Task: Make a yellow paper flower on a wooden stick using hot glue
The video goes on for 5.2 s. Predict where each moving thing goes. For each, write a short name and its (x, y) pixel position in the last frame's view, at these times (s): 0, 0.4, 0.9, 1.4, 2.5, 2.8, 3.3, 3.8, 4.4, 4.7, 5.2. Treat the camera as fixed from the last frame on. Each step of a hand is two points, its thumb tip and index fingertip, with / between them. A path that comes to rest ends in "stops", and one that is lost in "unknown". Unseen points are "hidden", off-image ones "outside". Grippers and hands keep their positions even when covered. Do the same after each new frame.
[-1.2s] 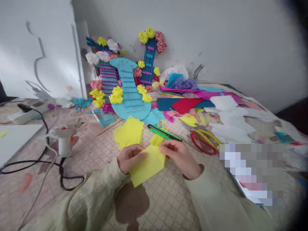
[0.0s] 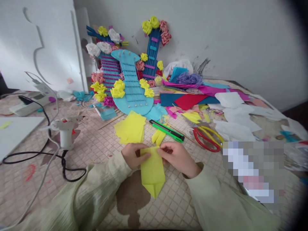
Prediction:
left hand: (151, 155)/(150, 154) (149, 156)/(155, 152) (150, 156)/(155, 150) (150, 156)/(155, 149) (150, 157)/(155, 149) (151, 156)/(156, 149) (151, 155)/(156, 152) (153, 154)/(156, 151) (154, 152)/(154, 152) (154, 153)/(154, 153) (154, 153)/(155, 150)
right hand: (158, 151)/(158, 155) (161, 151)/(161, 152) (159, 154)/(156, 156) (158, 156)/(156, 158) (158, 156)/(157, 160) (160, 157)/(156, 161) (159, 157)/(155, 161) (160, 157)/(155, 160) (161, 158)/(156, 162) (161, 154)/(158, 159) (160, 155)/(157, 158)

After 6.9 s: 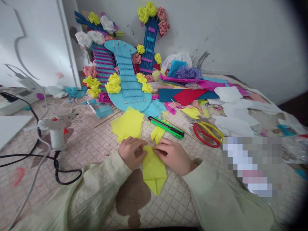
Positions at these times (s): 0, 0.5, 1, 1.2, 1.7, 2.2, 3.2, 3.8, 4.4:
left hand: (145, 151)/(147, 145) (148, 150)/(151, 148) (148, 152)/(150, 152) (149, 152)/(151, 152) (148, 154)/(151, 152) (149, 154)/(151, 155) (148, 157)/(150, 157) (145, 160)/(151, 158) (145, 163)/(151, 157)

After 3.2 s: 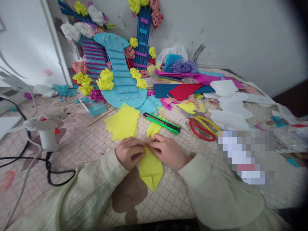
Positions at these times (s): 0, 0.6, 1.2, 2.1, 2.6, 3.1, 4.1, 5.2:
left hand: (144, 154)/(146, 154) (141, 157)/(147, 155) (140, 160)/(147, 154) (143, 159)/(147, 156) (139, 164)/(147, 156) (139, 163)/(147, 153) (140, 163)/(148, 153) (138, 165)/(144, 162)
right hand: (151, 148)/(146, 149) (149, 148)/(147, 149) (148, 149)/(146, 147) (147, 150)/(144, 146) (155, 147)/(153, 146) (154, 152)/(148, 145) (153, 151)/(147, 145) (155, 149)/(147, 142)

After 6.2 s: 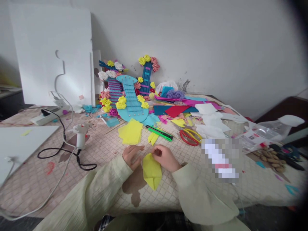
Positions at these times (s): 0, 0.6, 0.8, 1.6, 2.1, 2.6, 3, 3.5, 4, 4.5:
folded yellow paper sheet: (152, 171) (148, 156) (148, 158) (155, 155) stops
left hand: (141, 157)/(144, 148) (149, 150)/(152, 142) (146, 150)/(149, 143) (148, 168)/(147, 158) (146, 162)/(146, 163) (145, 161)/(145, 162) stops
right hand: (154, 155)/(152, 154) (164, 153)/(160, 147) (162, 155)/(156, 154) (169, 157)/(165, 158) (164, 163)/(162, 162) (164, 162)/(164, 162) (164, 162)/(165, 162) (164, 160)/(164, 162) stops

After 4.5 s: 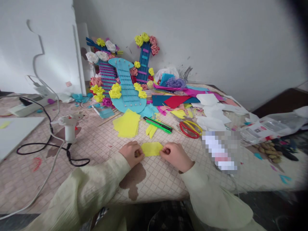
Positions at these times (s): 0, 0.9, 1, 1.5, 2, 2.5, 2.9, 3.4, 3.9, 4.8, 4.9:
left hand: (143, 154)/(141, 156) (143, 154)/(141, 156) (143, 154)/(141, 156) (139, 155)/(137, 154) (140, 155)/(137, 154) (140, 155)/(137, 154) (140, 155)/(137, 155) (140, 155)/(142, 144) (140, 156)/(144, 142) (149, 143)/(151, 144) (149, 142)/(150, 142)
right hand: (162, 151)/(165, 155) (162, 151)/(165, 155) (162, 151)/(165, 155) (162, 152)/(165, 156) (162, 152)/(163, 154) (155, 158)/(148, 157) (170, 158)/(161, 156) (175, 155)/(167, 150) (165, 151)/(164, 147) (160, 141)/(156, 141) (164, 138)/(160, 135)

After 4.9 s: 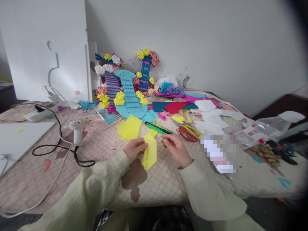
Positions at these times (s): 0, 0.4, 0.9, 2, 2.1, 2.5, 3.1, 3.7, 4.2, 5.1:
left hand: (150, 145)/(151, 145) (152, 144)/(155, 142) (141, 162)/(143, 153) (143, 156)/(142, 158) (144, 156)/(142, 158) (143, 156)/(142, 158) (143, 157)/(140, 157) (141, 158)/(137, 158) (140, 157)/(138, 157) (149, 157)/(149, 152)
right hand: (164, 141)/(160, 138) (162, 147)/(157, 147) (163, 155)/(161, 156) (162, 154)/(163, 156) (162, 154)/(163, 156) (162, 153)/(162, 156) (162, 154)/(164, 156) (154, 159)/(148, 159) (168, 157)/(162, 160) (159, 152)/(157, 153)

